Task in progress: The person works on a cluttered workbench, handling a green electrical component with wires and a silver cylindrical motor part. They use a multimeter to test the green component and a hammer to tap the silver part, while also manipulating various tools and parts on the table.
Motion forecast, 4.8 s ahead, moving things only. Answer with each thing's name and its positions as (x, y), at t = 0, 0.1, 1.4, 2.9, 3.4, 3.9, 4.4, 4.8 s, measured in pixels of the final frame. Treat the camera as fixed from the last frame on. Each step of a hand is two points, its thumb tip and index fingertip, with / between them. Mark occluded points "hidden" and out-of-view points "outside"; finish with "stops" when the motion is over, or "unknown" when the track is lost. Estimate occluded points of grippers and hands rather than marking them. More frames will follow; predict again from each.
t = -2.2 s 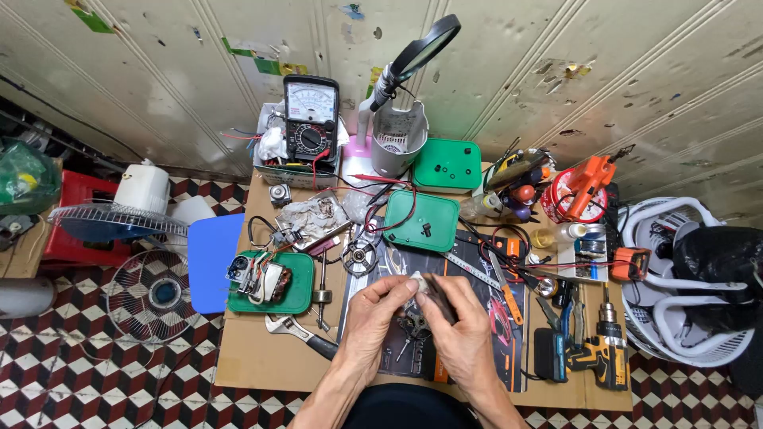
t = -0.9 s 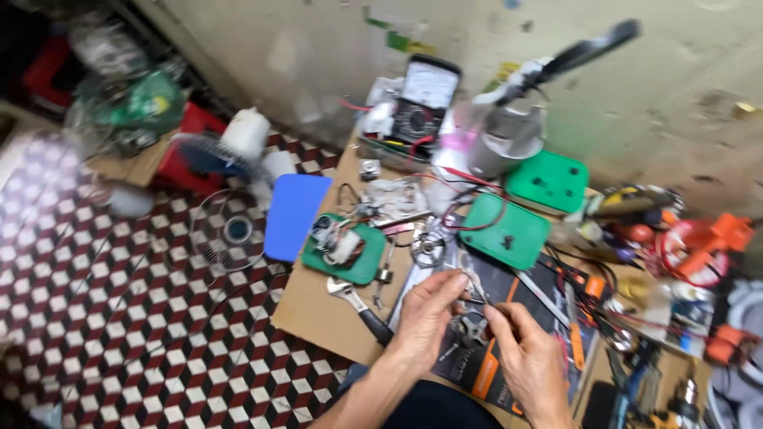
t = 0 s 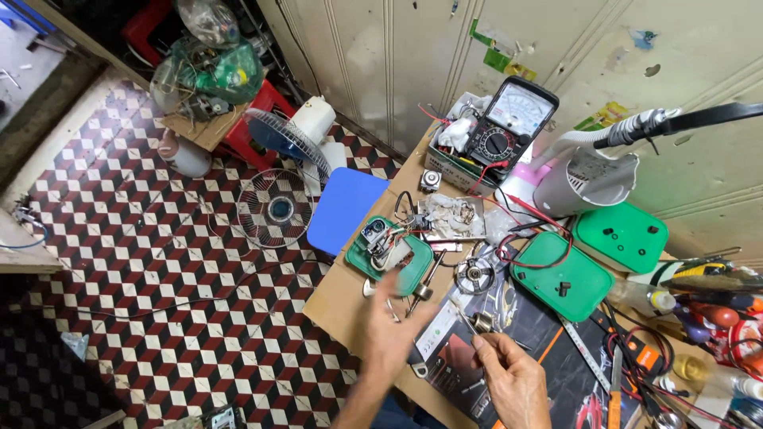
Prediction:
left hand: (430, 307)/(394, 274) (403, 286)/(348, 246) (395, 273)/(361, 205) (385, 253)/(384, 244) (388, 253)/(383, 238) (386, 253)/(383, 239) (390, 257)/(379, 237) (400, 256)/(375, 235)
right hand: (478, 343)/(474, 345) (486, 344)/(481, 342) (468, 327)/(461, 344) (420, 260)/(424, 259) (407, 258)/(412, 250) (408, 264)/(413, 256) (401, 256)/(408, 254) (415, 258)/(415, 265)

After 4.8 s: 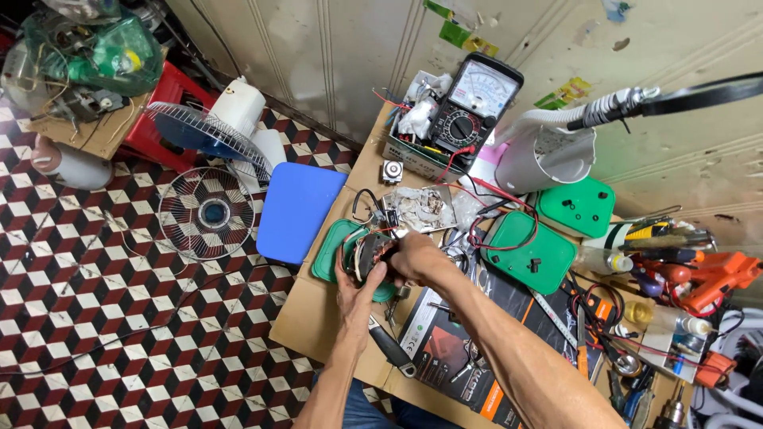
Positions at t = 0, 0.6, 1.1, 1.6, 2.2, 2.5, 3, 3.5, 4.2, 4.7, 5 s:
left hand: (382, 268)/(346, 243) (392, 273)/(336, 239) (396, 278)/(330, 237) (400, 279)/(336, 237) (401, 272)/(333, 232) (400, 269)/(333, 233) (403, 275)/(340, 234) (397, 275)/(335, 235) stops
right hand: (394, 262)/(394, 268) (402, 277)/(398, 275) (411, 281)/(409, 269) (409, 270)/(415, 286) (417, 287)/(406, 260) (420, 284)/(405, 264) (421, 277)/(412, 278) (409, 278)/(406, 267) (416, 288)/(401, 266) (404, 273)/(402, 268) (409, 275)/(405, 280)

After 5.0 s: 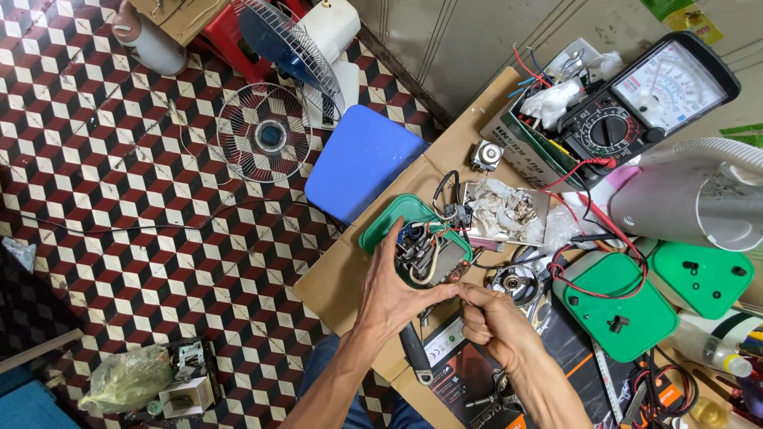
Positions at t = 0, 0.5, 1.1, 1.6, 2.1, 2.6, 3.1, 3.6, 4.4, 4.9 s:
fan motor stator with copper windings and wires: (432, 255) (436, 250) (433, 243) (420, 236) (412, 218) (410, 211) (415, 222) (423, 231) (457, 263) (443, 263)
thin metal tweezers: hidden hidden hidden hidden hidden hidden hidden (481, 310) (470, 325) (474, 329)
left hand: (454, 294)/(395, 217) (461, 292)/(397, 214) (459, 287)/(400, 213) (456, 284)/(398, 209) (457, 281)/(390, 205) (458, 280)/(395, 204) (456, 284)/(388, 202) (440, 267)/(372, 193) (429, 250)/(421, 224) (417, 247)/(420, 231)
right hand: (465, 291)/(458, 294) (470, 315)/(463, 288) (463, 295)/(463, 281) (470, 290)/(470, 299) (470, 298)/(474, 284) (484, 301)/(477, 289) (471, 296)/(471, 288) (506, 335)/(498, 333) (507, 367)/(486, 377) (507, 374)/(483, 378)

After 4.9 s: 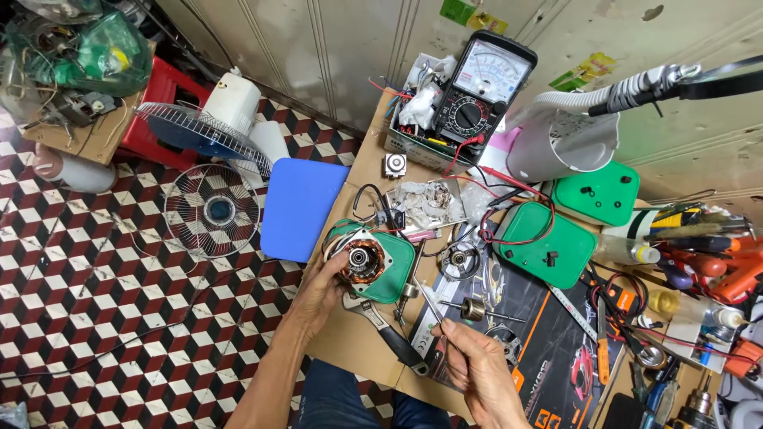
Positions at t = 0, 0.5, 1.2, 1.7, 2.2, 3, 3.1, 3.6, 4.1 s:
fan motor stator with copper windings and wires: (359, 259) (358, 262) (375, 260) (354, 251) (351, 261) (363, 252) (357, 241) (353, 249) (353, 249)
thin metal tweezers: (429, 304) (427, 307) (530, 318) (512, 289) (527, 284) stops
black headlamp flashlight with gold rim: (651, 356) (651, 356) (651, 356) (651, 356) (651, 356) (651, 356) (651, 356) (651, 356) (668, 358)
left hand: (344, 255)/(350, 241) (338, 257)/(350, 246) (394, 273)/(355, 228) (402, 273)/(335, 225) (396, 283)/(328, 233) (378, 243)/(363, 233) (421, 248)/(414, 235) (529, 302)/(563, 334) (527, 339)/(565, 335)
right hand: (450, 326)/(435, 338) (446, 332)/(434, 335) (551, 339)/(550, 340) (543, 308)/(547, 300) (548, 313)/(561, 296) (560, 351)/(577, 333) (577, 370)/(589, 356) (665, 394)/(680, 388) (660, 362)/(675, 348)

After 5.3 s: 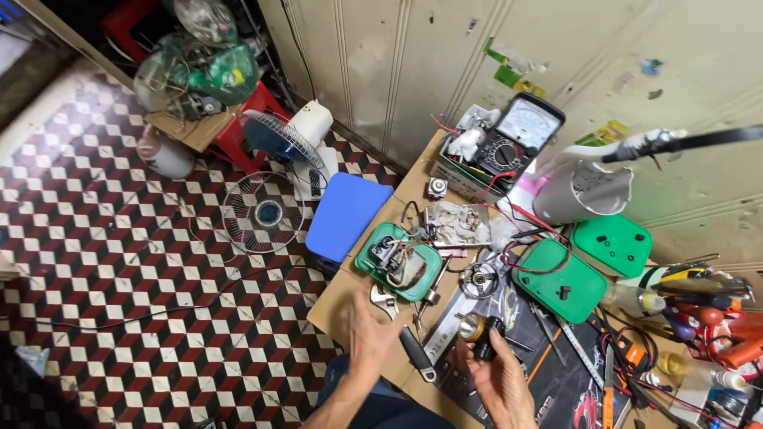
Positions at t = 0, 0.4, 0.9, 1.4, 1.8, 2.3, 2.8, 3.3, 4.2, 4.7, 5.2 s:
fan motor stator with copper windings and wires: (397, 260) (396, 266) (403, 263) (405, 263) (402, 266) (410, 255) (410, 276) (434, 305) (446, 290) (438, 281) (431, 277)
black headlamp flashlight with gold rim: (480, 331) (471, 317) (400, 185) (452, 218) (453, 250) (431, 181) (485, 232) (463, 206) (462, 216) (459, 226) (458, 224)
left hand: (415, 315)/(374, 281) (408, 288)/(357, 241) (412, 279)/(369, 231) (406, 294)/(355, 233) (408, 282)/(367, 227) (405, 270)/(383, 211) (410, 292)/(387, 233) (436, 345)/(439, 253) (458, 311)/(445, 264) (444, 291)/(446, 276) (433, 280)/(443, 274)
right hand: (493, 334)/(479, 328) (488, 318)/(482, 320) (398, 181)/(410, 169) (466, 214)/(466, 216) (470, 250)/(471, 249) (441, 171)/(440, 172) (503, 227)/(498, 229) (471, 195)/(462, 180) (452, 203)/(454, 209) (448, 210)/(455, 217) (449, 208)/(463, 222)

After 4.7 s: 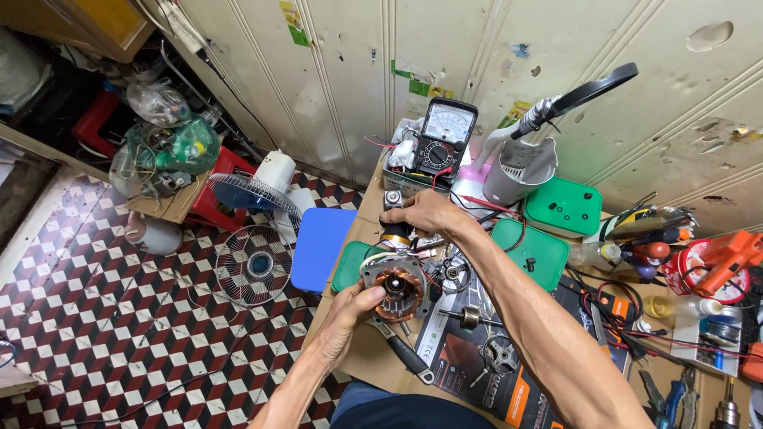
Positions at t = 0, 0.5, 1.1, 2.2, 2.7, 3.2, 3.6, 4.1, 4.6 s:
fan motor stator with copper windings and wires: (395, 287) (389, 285) (386, 285) (394, 307) (393, 309) (394, 312) (393, 313) (386, 308) (371, 296)
black headlamp flashlight with gold rim: (397, 230) (397, 229) (394, 232) (384, 247) (379, 251) (373, 256) (369, 259) (355, 255) (370, 214)
left hand: (378, 292)/(392, 280) (367, 283)/(390, 278) (361, 283)/(380, 271) (377, 317)/(383, 284) (379, 322)/(376, 287) (384, 328)/(374, 284) (384, 329)/(371, 284) (377, 323)/(368, 292) (376, 318)/(362, 279)
right hand: (384, 218)/(396, 224) (386, 217)/(405, 227) (384, 218)/(405, 229) (369, 234)/(388, 238) (361, 241)/(379, 234) (351, 249)/(374, 233) (347, 254)/(370, 238) (339, 254)/(362, 240) (360, 208)/(376, 198)

